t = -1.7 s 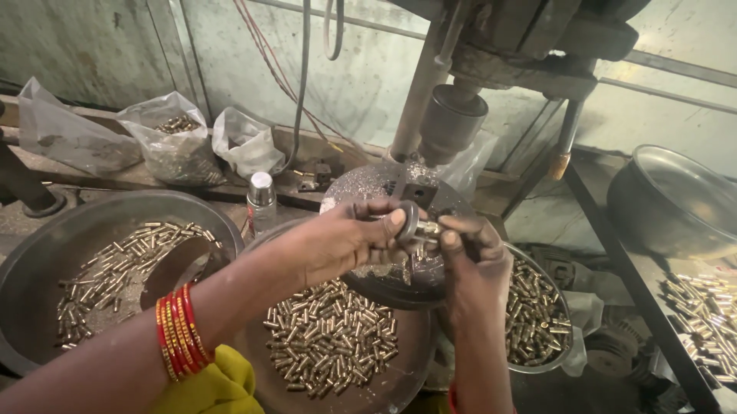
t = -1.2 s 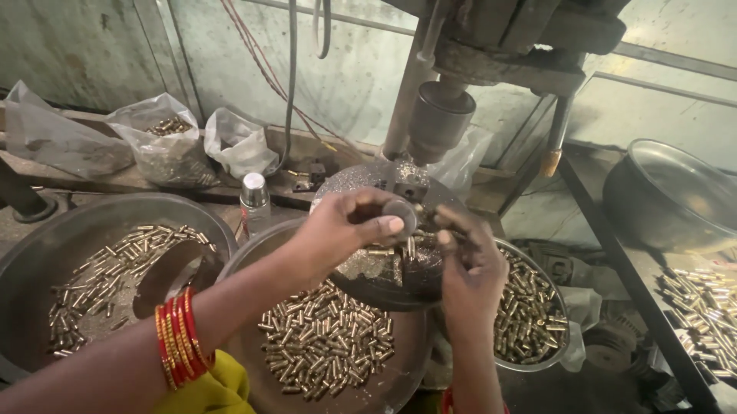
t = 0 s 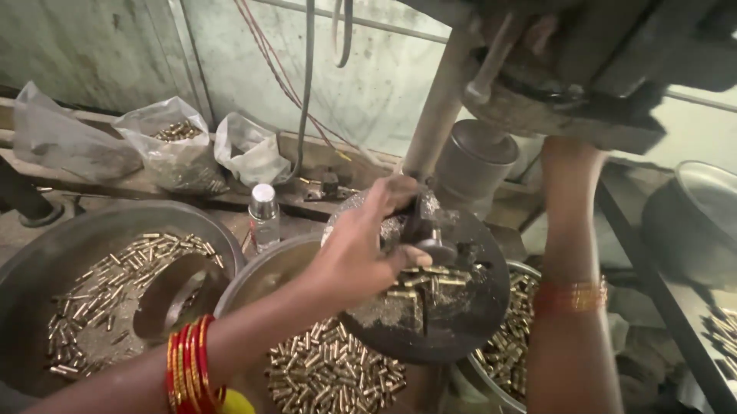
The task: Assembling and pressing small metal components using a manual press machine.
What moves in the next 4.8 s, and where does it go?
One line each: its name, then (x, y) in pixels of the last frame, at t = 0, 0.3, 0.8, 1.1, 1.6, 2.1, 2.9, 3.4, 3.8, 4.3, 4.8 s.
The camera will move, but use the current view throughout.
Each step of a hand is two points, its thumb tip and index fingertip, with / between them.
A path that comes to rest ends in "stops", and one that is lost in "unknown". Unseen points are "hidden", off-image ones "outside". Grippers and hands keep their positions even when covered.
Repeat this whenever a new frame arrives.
round metal holder with pin: (433, 251) (437, 259) (441, 258) (422, 266) (385, 247) (391, 247) (420, 266) (431, 259) (433, 247) (433, 250) (433, 257)
press lever with orange tip: (627, 161) (627, 158) (622, 177) (622, 177) (622, 177) (622, 177) (622, 177) (622, 177) (622, 177) (567, 144) (616, 176)
small brass sleeve: hidden hidden hidden hidden (525, 276) (419, 264) (444, 267) (434, 240) (434, 233) (433, 235) hidden
left hand: (429, 259)/(414, 185) (424, 260)/(407, 205) (446, 269)/(449, 241) (426, 284)/(433, 265) (383, 249)/(386, 230) (386, 253)/(398, 245) (412, 263)/(420, 260) (419, 271)/(428, 243) (419, 250)/(404, 182) (425, 256)/(411, 184) (423, 265)/(434, 236)
right hand: (565, 120)/(575, 96) (577, 180)/(600, 155) (482, 307)/(480, 297) (483, 302)/(479, 295) (525, 280)/(536, 265) (429, 271)/(422, 249) (453, 268)/(460, 257) (475, 273)/(474, 255) (581, 235)/(636, 211) (565, 135)/(570, 116) (516, 251)/(508, 242)

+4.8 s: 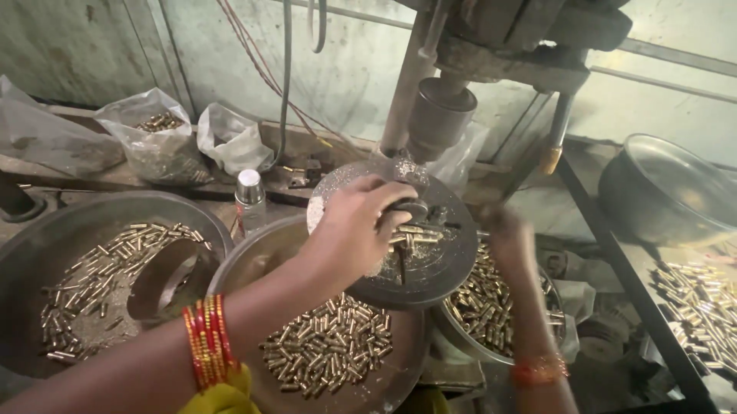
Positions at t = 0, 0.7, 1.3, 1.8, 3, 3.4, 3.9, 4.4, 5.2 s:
round metal holder with pin: (410, 209) (387, 223) (362, 206) (386, 211) (407, 212) (408, 208) (404, 204) (411, 212) (379, 225)
press lever with orange tip: (558, 131) (558, 131) (558, 131) (558, 131) (558, 131) (563, 109) (559, 121) (555, 133) (555, 133)
small brass sleeve: hidden hidden (431, 223) (411, 216) (408, 196) (409, 196) (404, 192) hidden hidden
left hand: (402, 217)/(410, 191) (390, 236)/(394, 216) (358, 209)/(364, 200) (377, 214)/(393, 207) (397, 220)/(404, 198) (398, 212)/(382, 143) (397, 210)/(379, 148) (405, 219)/(413, 194) (381, 230)/(387, 216)
right hand: (487, 215)/(480, 207) (455, 252)/(458, 245) (446, 227)/(448, 213) (427, 218)/(425, 210) (439, 231)/(437, 213) (551, 134)/(570, 99) (529, 82)/(532, 66) (510, 229)/(503, 218) (503, 237)/(506, 229)

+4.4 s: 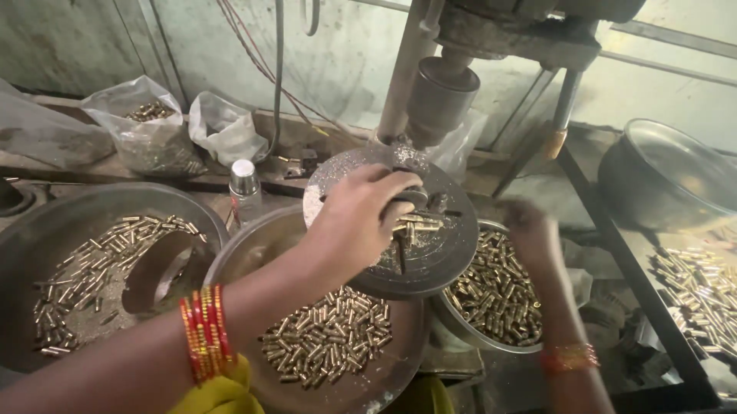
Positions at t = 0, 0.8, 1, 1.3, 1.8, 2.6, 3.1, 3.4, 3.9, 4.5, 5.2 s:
round metal holder with pin: (412, 197) (379, 211) (392, 203) (398, 212) (404, 200) (408, 193) (408, 193) (386, 219) (335, 203) (264, 193) (286, 221)
press lever with orange tip: (563, 114) (563, 114) (563, 114) (563, 114) (563, 114) (523, 98) (562, 106) (556, 115) stops
bunch of brass sleeves: (416, 224) (416, 224) (416, 224) (416, 224) (416, 224) (416, 224) (416, 224) (416, 224) (416, 224) (373, 220) (348, 230)
small brass sleeve: hidden hidden (452, 210) (420, 211) (406, 183) (408, 179) hidden hidden hidden hidden hidden
left hand: (406, 204)/(414, 178) (382, 216)/(387, 202) (388, 206)/(399, 198) (392, 209)/(402, 203) (395, 207)/(400, 184) (404, 198)/(385, 137) (401, 202)/(414, 181) (387, 226)/(392, 203) (335, 203)/(344, 180) (269, 195)/(278, 182) (280, 213)/(281, 208)
right hand: (511, 215)/(504, 204) (505, 223)/(507, 214) (467, 220)/(470, 202) (427, 218)/(430, 203) (438, 213)/(438, 196) (524, 92)/(530, 79) (520, 166)/(539, 137) (468, 225)/(466, 200) (396, 180)/(410, 175) (410, 219)/(418, 201) (375, 232)/(359, 199)

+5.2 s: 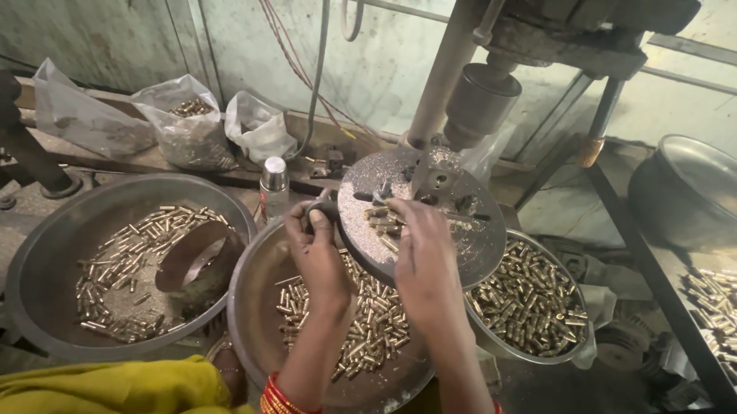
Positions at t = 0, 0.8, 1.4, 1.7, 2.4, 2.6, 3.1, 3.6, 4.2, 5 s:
round metal holder with pin: (321, 216) (322, 217) (306, 216) (315, 237) (296, 283) (289, 282) (269, 279) (331, 315) (301, 289) (290, 277)
long thin stick: (289, 279) (289, 279) (289, 279) (289, 279) (288, 251) (288, 245) (288, 230) (531, 377) (483, 288) (478, 298)
bunch of brass sleeves: (386, 227) (393, 229) (330, 233) hidden hidden hidden hidden hidden hidden hidden
left hand: (316, 208)/(317, 204) (310, 213)/(310, 204) (297, 214)/(303, 203) (291, 257)/(307, 247) (308, 273)/(315, 284) (306, 278)/(304, 273) (289, 274)/(285, 268) (371, 319)/(381, 296) (291, 270)/(298, 267) (283, 267)/(286, 263)
right hand: (410, 230)/(396, 198) (424, 234)/(409, 212) (353, 242)/(325, 197) (329, 303)/(302, 252) (371, 402)/(358, 390) (373, 400)/(360, 386) (364, 391)/(349, 373) (426, 325)/(413, 314) (456, 231)/(447, 206) (452, 234)/(442, 207)

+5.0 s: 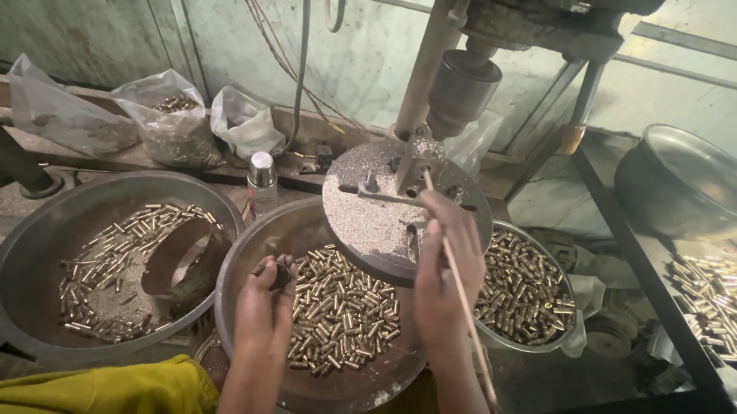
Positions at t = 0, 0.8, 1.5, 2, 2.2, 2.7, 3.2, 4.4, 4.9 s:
round metal holder with pin: (278, 274) (279, 264) (272, 261) (235, 256) (247, 254) (278, 248) (333, 262) (415, 256) (430, 257)
long thin stick: (459, 287) (450, 286) (493, 288) (397, 309) (365, 316) stops
left hand: (270, 264)/(273, 260) (280, 264)/(280, 249) (275, 257)/(277, 246) (233, 254)/(228, 243) (249, 253)/(250, 242) (284, 256)/(275, 237) (334, 268)/(332, 243) (404, 253)/(413, 240) (418, 249)/(422, 242)
right hand: (437, 225)/(426, 197) (439, 219)/(430, 194) (447, 235)/(441, 211) (324, 349)/(316, 335) (343, 347)/(340, 327) (468, 273)/(463, 264) (498, 255)/(497, 250) (471, 256)/(474, 240) (460, 252)/(462, 229)

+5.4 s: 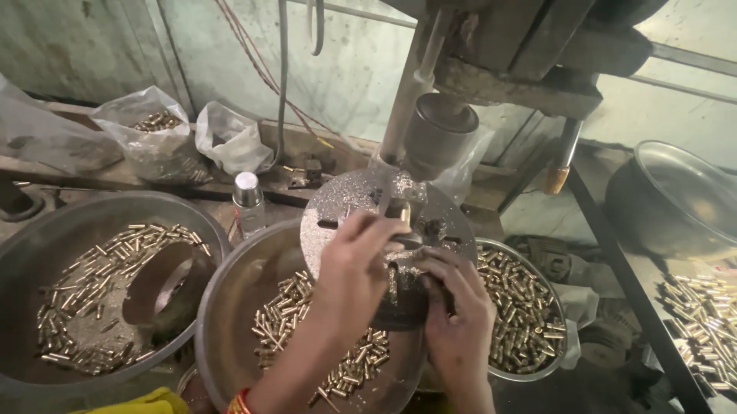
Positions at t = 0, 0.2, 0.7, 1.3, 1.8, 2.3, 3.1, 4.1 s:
round metal holder with pin: (405, 240) (412, 228) (408, 225) (407, 226) (399, 230) (386, 250) (386, 245) (401, 222)
press lever with orange tip: (565, 154) (565, 154) (571, 132) (564, 143) (559, 152) (559, 152) (559, 152) (564, 139)
small brass sleeve: hidden hidden hidden hidden hidden hidden (410, 249) (402, 209)
left hand: (382, 246)/(399, 220) (385, 249)/(411, 216) (403, 236)/(386, 159) (404, 233)/(390, 164) (386, 239)/(401, 204) (394, 260)/(399, 241) (377, 245)/(387, 237) (392, 232)/(376, 157)
right hand: (428, 278)/(421, 259) (429, 284)/(418, 261) (562, 159)/(587, 124) (530, 91)/(528, 80) (475, 282)/(469, 279) (492, 281)/(496, 270) (424, 260)/(414, 236) (546, 169)/(576, 130)

